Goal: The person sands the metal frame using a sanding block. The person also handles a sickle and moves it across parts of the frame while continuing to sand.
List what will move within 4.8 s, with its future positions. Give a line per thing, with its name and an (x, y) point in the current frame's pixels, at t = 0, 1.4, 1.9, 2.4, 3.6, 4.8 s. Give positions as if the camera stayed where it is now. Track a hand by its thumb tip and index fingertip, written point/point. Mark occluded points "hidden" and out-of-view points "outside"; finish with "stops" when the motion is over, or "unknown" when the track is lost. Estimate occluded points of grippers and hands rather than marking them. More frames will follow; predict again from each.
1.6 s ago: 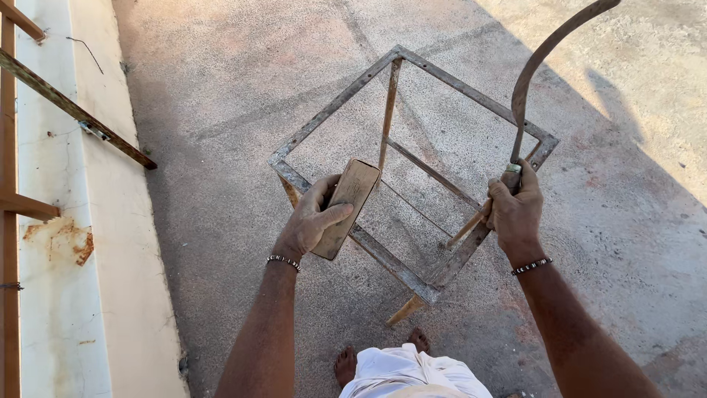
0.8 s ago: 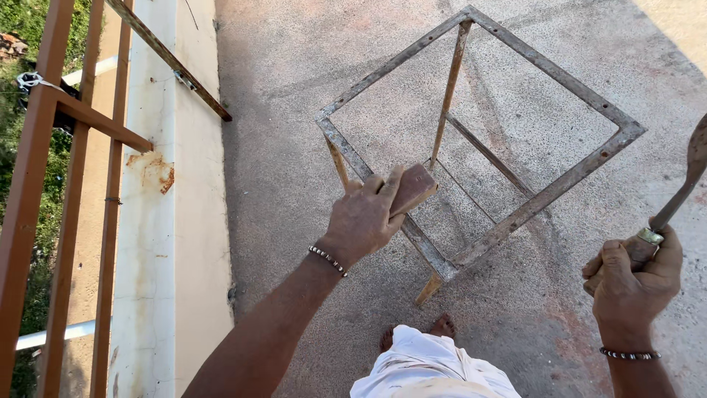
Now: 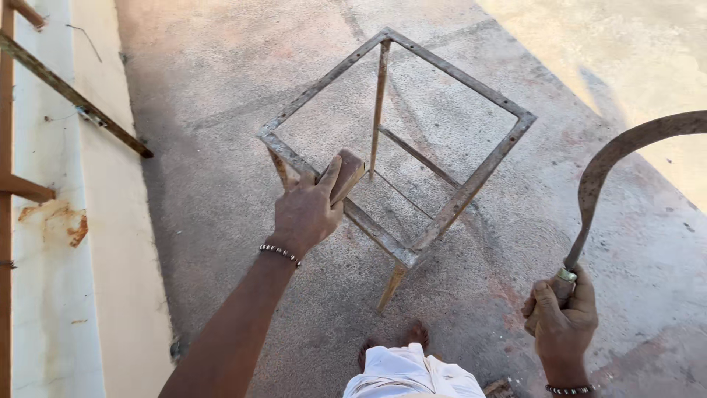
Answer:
wooden sanding block: (340, 180) (516, 94) (468, 53) (452, 24) (448, 22) (365, 28)
sickle with wooden handle: (588, 208) (633, 255) hidden hidden (523, 94) (522, 100)
rusty metal stool frame: (395, 160) (395, 160) (395, 160) (395, 160) (375, 122) (378, 134)
left hand: (341, 205)/(337, 155) (510, 119)/(514, 74) (470, 84)/(476, 39) (461, 56)/(463, 12) (440, 56)/(447, 12) (363, 54)/(363, 12)
right hand: (543, 286)/(565, 261) (602, 335)/(624, 321) unknown

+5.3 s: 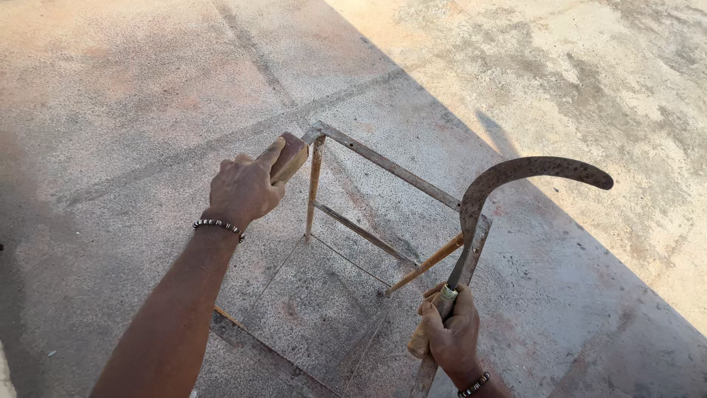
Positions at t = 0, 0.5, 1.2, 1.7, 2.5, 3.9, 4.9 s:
wooden sanding block: (281, 163) (265, 175) (266, 172) (277, 187) (228, 233) (303, 317) outside
sickle with wooden handle: (470, 219) (467, 214) (465, 217) (484, 225) (479, 219) (472, 220) (433, 198)
rusty metal stool frame: (342, 271) (339, 269) (343, 278) (369, 274) (372, 264) (379, 268) (361, 255)
left hand: (280, 187)/(275, 141) (263, 200)/(256, 151) (268, 198)/(261, 149) (272, 218)/(265, 168) (224, 262)/(216, 206) (312, 350)/(286, 303) outside
right hand: (429, 304)/(436, 290) (425, 301)/(435, 288) (428, 303)/(438, 290) (444, 300)/(455, 290) (439, 291)/(457, 286) (439, 287)/(454, 283) (429, 265)/(444, 256)

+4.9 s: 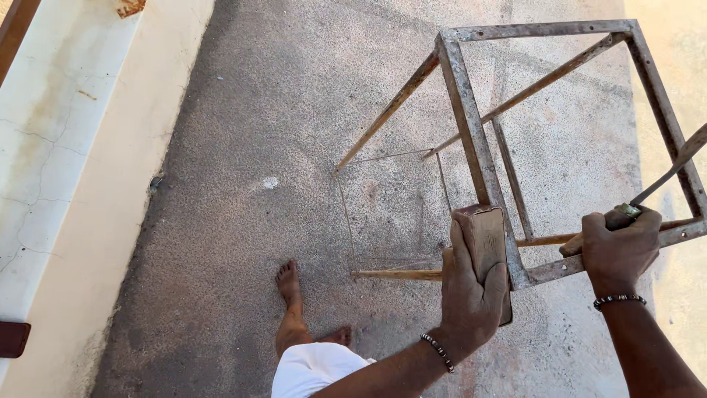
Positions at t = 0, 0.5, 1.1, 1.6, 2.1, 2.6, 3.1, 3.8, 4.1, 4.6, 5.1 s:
wooden sanding block: (486, 256) (478, 212) (439, 108) (431, 79) (439, 86) (441, 87) (441, 75) (461, 124) (457, 161) (455, 194) (449, 160)
sickle with wooden handle: (679, 163) (678, 162) (665, 162) (663, 159) (668, 157) (665, 156) (667, 153) (676, 161) (673, 170) (677, 159) (663, 150)
rusty metal stool frame: (536, 166) (544, 160) (536, 169) (532, 166) (533, 165) (537, 161) (541, 157) (548, 157) (544, 160) (547, 155) (544, 152)
left hand: (497, 252)/(449, 210) (484, 200)/(441, 166) (454, 114)/(413, 89) (452, 86)/(404, 60) (470, 97)/(408, 65) (470, 99)/(411, 65) (472, 89)/(409, 57) (489, 135)/(429, 93) (488, 173)/(424, 131) (485, 193)/(423, 148) (477, 165)/(417, 124)
right hand: (596, 220)/(619, 223) (597, 223)/(620, 226) (590, 231)/(615, 235) (586, 233)/(611, 237) (588, 230)/(610, 234) (581, 230)/(605, 233) (576, 227)/(601, 231) (586, 229)/(609, 232) (585, 229)/(607, 229) (579, 226)/(601, 224) (568, 223)/(592, 224)

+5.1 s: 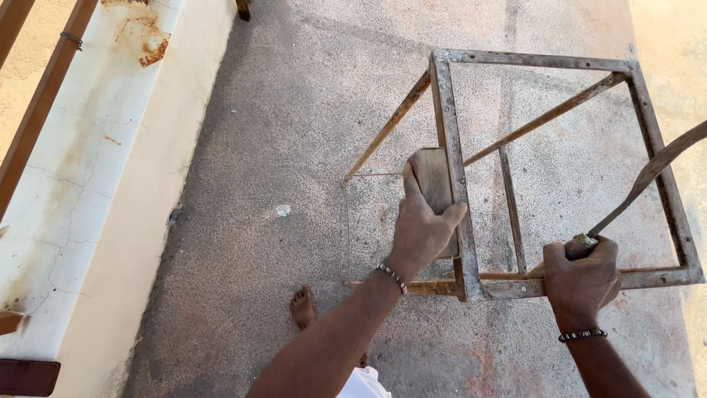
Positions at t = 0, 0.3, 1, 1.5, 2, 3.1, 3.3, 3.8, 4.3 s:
wooden sanding block: (435, 195) (426, 106) (452, 177) (458, 248) (454, 274) (507, 278) (567, 270) (553, 267) (563, 269)
sickle with wooden handle: (643, 180) (643, 175) (637, 180) (640, 169) (634, 175) (683, 216) (683, 209) outside (641, 119)
rusty metal stool frame: (530, 182) (529, 180) (529, 184) (531, 182) (526, 185) (519, 192) (512, 195) (516, 190) (506, 181)
left hand: (462, 200)/(404, 161) (453, 110)/(393, 83) (460, 187)/(434, 129) (454, 270)/(446, 211) (457, 291)/(441, 232) (488, 302)/(537, 265) (540, 283)/(593, 256) (525, 288)/(581, 255) (533, 297)/(586, 259)
right hand: (558, 251)/(582, 253) (553, 249)/(580, 251) (548, 248)/(573, 248) (544, 245)/(568, 241) (539, 248)/(561, 241) (628, 248)/(631, 252) (619, 244)/(621, 248) (657, 248)/(668, 243) (609, 221)/(619, 232)

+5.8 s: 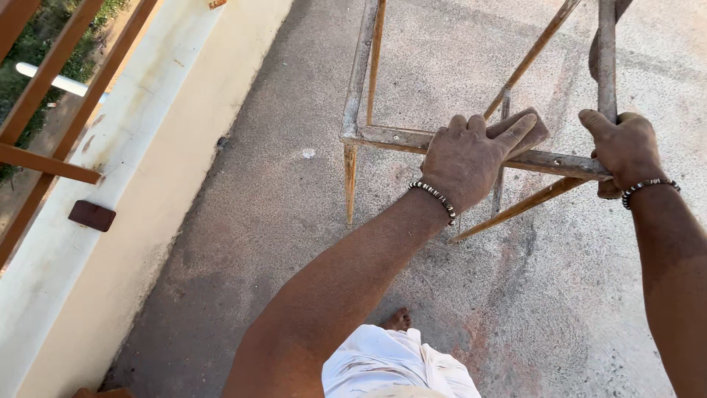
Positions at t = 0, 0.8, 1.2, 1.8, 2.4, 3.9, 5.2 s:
wooden sanding block: (513, 136) (349, 130) (386, 133) (403, 141) (446, 163) (456, 161) (329, 119)
sickle with wooden handle: (595, 61) (587, 52) (582, 51) (584, 60) (572, 58) (583, 49) (588, 52)
rusty metal stool frame: (475, 94) (462, 97) (456, 93) (458, 91) (449, 99) (459, 95) (467, 97)
left hand: (474, 163)/(513, 113) (356, 169)/(363, 102) (373, 168)/(403, 108) (398, 178)/(426, 119) (436, 187)/(474, 137) (434, 190)/(469, 137) (338, 155)/(318, 96)
right hand: (582, 113)/(598, 136) (577, 117)/(592, 134) (575, 111)/(591, 129) (578, 117)/(595, 136) (567, 115)/(579, 142) (568, 109)/(583, 140) (575, 118)/(590, 146)

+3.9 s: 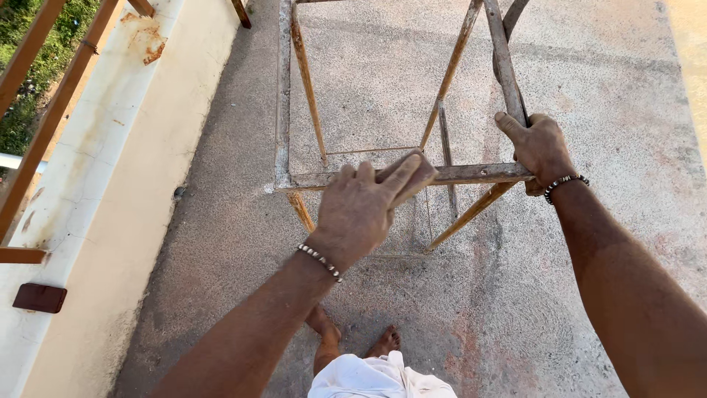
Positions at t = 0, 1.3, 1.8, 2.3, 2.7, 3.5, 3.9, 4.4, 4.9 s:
wooden sanding block: (402, 181) (276, 156) (272, 160) (295, 157) (329, 135) (350, 158) (430, 156) (513, 161) (525, 137)
sickle with wooden handle: (499, 64) (506, 66) (520, 44) (516, 49) (511, 48) (518, 62) (512, 74) (534, 98) (571, 157)
left hand: (387, 211)/(410, 157) (290, 190)/(261, 136) (308, 181)/(244, 129) (309, 190)/(294, 132) (339, 175)/(326, 115) (357, 195)/(351, 137) (420, 195)/(430, 137) (505, 203)/(522, 139) (520, 178)/(532, 117)
right hand: (498, 118)/(516, 143) (507, 124)/(525, 148) (509, 130)/(526, 143) (507, 134)/(525, 149) (504, 129)/(521, 146) (500, 133)/(517, 153) (516, 128)/(526, 153) (550, 138)/(530, 157) (551, 196)/(552, 207)

